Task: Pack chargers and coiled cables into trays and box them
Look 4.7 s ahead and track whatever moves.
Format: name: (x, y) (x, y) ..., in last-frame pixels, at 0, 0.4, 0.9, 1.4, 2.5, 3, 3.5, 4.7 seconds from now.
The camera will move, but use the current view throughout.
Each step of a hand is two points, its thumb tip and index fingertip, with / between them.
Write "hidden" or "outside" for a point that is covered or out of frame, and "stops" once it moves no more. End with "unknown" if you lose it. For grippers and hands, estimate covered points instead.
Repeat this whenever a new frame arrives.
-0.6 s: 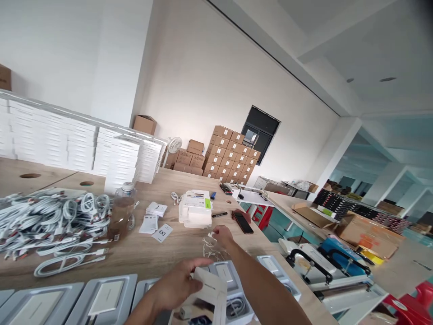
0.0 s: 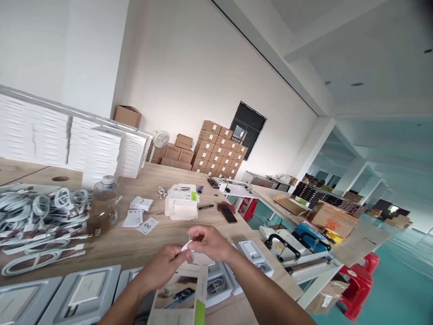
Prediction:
white and green retail box: (180, 296) (179, 298) (185, 296) (189, 297) (191, 294) (191, 285) (188, 284) (190, 291)
small plastic hang tab: (187, 246) (188, 253) (188, 248) (187, 247) (186, 245) (179, 238) (181, 238) hidden
left hand: (191, 249)/(190, 265) (190, 250)/(178, 267) (190, 249)/(186, 267) (189, 247)/(186, 264) (187, 246)/(185, 261) (181, 238)/(178, 258) (183, 235)/(183, 254) (191, 249)/(195, 244)
right hand: (189, 246)/(186, 239) (191, 248)/(191, 250) (190, 243)/(190, 242) (189, 242)/(190, 240) (190, 241)/(188, 245) (192, 228)/(193, 233) (191, 228)/(189, 233) (200, 259)/(200, 266)

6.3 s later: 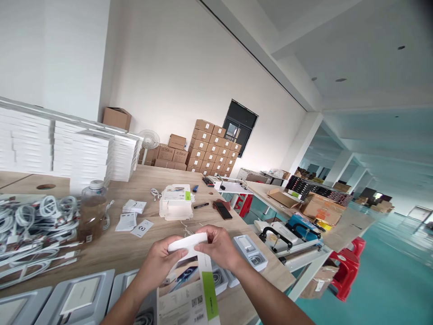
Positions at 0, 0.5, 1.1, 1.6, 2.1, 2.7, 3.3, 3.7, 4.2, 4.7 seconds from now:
white and green retail box: (186, 287) (187, 287) (182, 264) (190, 258) (200, 265) (197, 286) (200, 290) (196, 292) (200, 295) (202, 292)
left hand: (188, 249)/(188, 249) (184, 245)/(190, 236) (168, 247)/(185, 247) (185, 249)/(196, 253) (195, 243)/(180, 221) (195, 251)/(199, 249) (199, 257)/(203, 255) (198, 257)/(200, 259) (199, 264)/(205, 258) (200, 263)/(204, 251)
right hand: (195, 248)/(196, 239) (200, 246)/(202, 239) (198, 247)/(201, 230) (214, 242)/(206, 241) (218, 254)/(212, 241) (228, 249)/(218, 250) (218, 256)/(218, 256) (217, 261)/(212, 266) (217, 263)/(215, 265) (214, 266)/(216, 273)

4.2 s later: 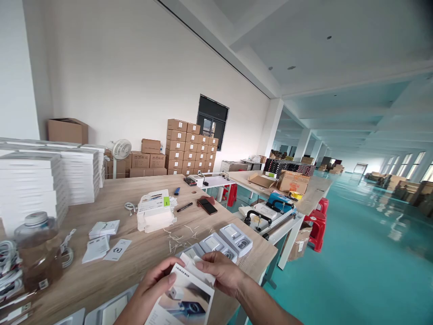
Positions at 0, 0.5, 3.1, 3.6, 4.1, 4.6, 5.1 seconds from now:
white and green retail box: (183, 302) (184, 299) (91, 242) (111, 228) (157, 242) (158, 238) (162, 243)
plastic tray with charger and cable: (218, 249) (218, 249) (218, 249) (218, 249) (218, 249) (218, 253) (228, 266)
small white instruction leaflet: (117, 250) (117, 250) hidden hidden (189, 231) hidden hidden
left hand: (177, 272)/(184, 263) (178, 270)/(183, 256) (75, 264)/(84, 245) (85, 259)/(89, 246) (138, 255)/(137, 253) (141, 250)/(143, 243) (144, 256)/(147, 248)

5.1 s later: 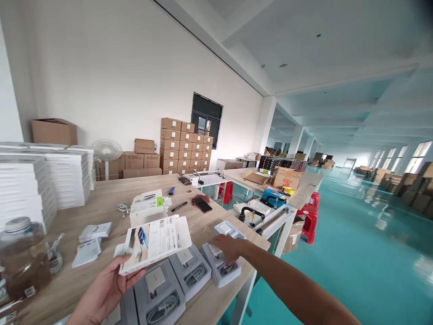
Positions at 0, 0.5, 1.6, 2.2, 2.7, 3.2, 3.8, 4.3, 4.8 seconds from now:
white and green retail box: (154, 244) (163, 243) (161, 275) (145, 294) (149, 297) (153, 298) (146, 297) (188, 249) hidden
plastic tray with charger and cable: (221, 262) (204, 218) hidden hidden hidden hidden hidden hidden hidden
left hand: (135, 257)/(138, 249) (150, 260)/(147, 246) (151, 257)/(143, 233) (150, 255)/(154, 248) (157, 263)/(164, 256) (159, 263)/(163, 245) (153, 256)/(154, 250) (163, 251)/(155, 244) (132, 244)/(129, 234)
right hand: (221, 265)/(207, 243) (210, 223)/(212, 202) (187, 241)/(188, 215) (186, 239)/(182, 246) (180, 247)/(182, 252) (173, 262)/(177, 262) (180, 261)/(172, 253) (187, 290)/(198, 237) unknown

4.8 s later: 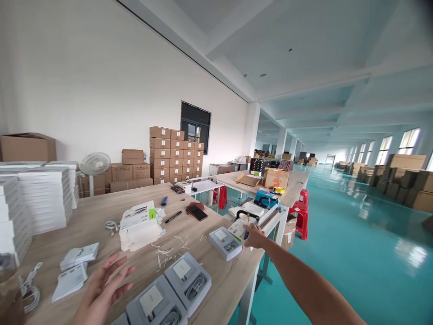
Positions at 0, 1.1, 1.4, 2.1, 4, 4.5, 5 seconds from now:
white and green retail box: (141, 222) (131, 229) (127, 312) outside (163, 309) (162, 318) (159, 321)
small plastic hang tab: hidden hidden hidden hidden hidden (182, 249) (175, 261)
left hand: (124, 265)/(119, 255) (101, 272)/(111, 279) (115, 280)/(123, 269) (153, 294)/(157, 289) (147, 321)/(158, 309) (150, 316)/(160, 307) (151, 308)/(161, 297)

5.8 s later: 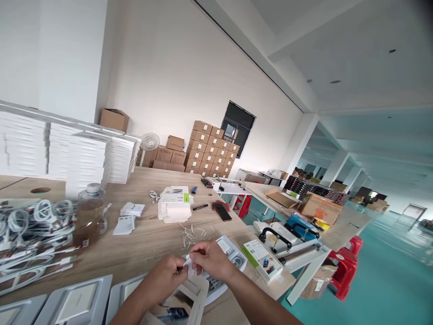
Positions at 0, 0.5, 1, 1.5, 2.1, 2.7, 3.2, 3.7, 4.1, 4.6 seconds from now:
white and green retail box: (180, 302) (179, 301) (180, 299) (176, 293) (186, 293) (186, 292) (189, 293) (190, 293) (189, 291) (181, 271)
small plastic hang tab: (190, 265) (187, 263) (187, 261) (180, 249) hidden hidden hidden hidden hidden hidden
left hand: (187, 267)/(182, 282) (187, 269)/(182, 282) (186, 260)/(180, 277) (181, 247)/(180, 264) (187, 255)/(188, 243) (189, 256)/(191, 254) (195, 263)/(192, 260) (195, 262)/(195, 258) (193, 257)/(195, 258) (167, 240)/(194, 246)
right hand: (192, 256)/(190, 260) (191, 258)/(190, 260) (193, 250)/(192, 250) (191, 229)/(190, 232) (204, 249)/(200, 249) (206, 259)/(195, 258) (205, 269)/(205, 241) (206, 262)/(205, 246) (204, 255)/(205, 246) (215, 236)/(216, 231)

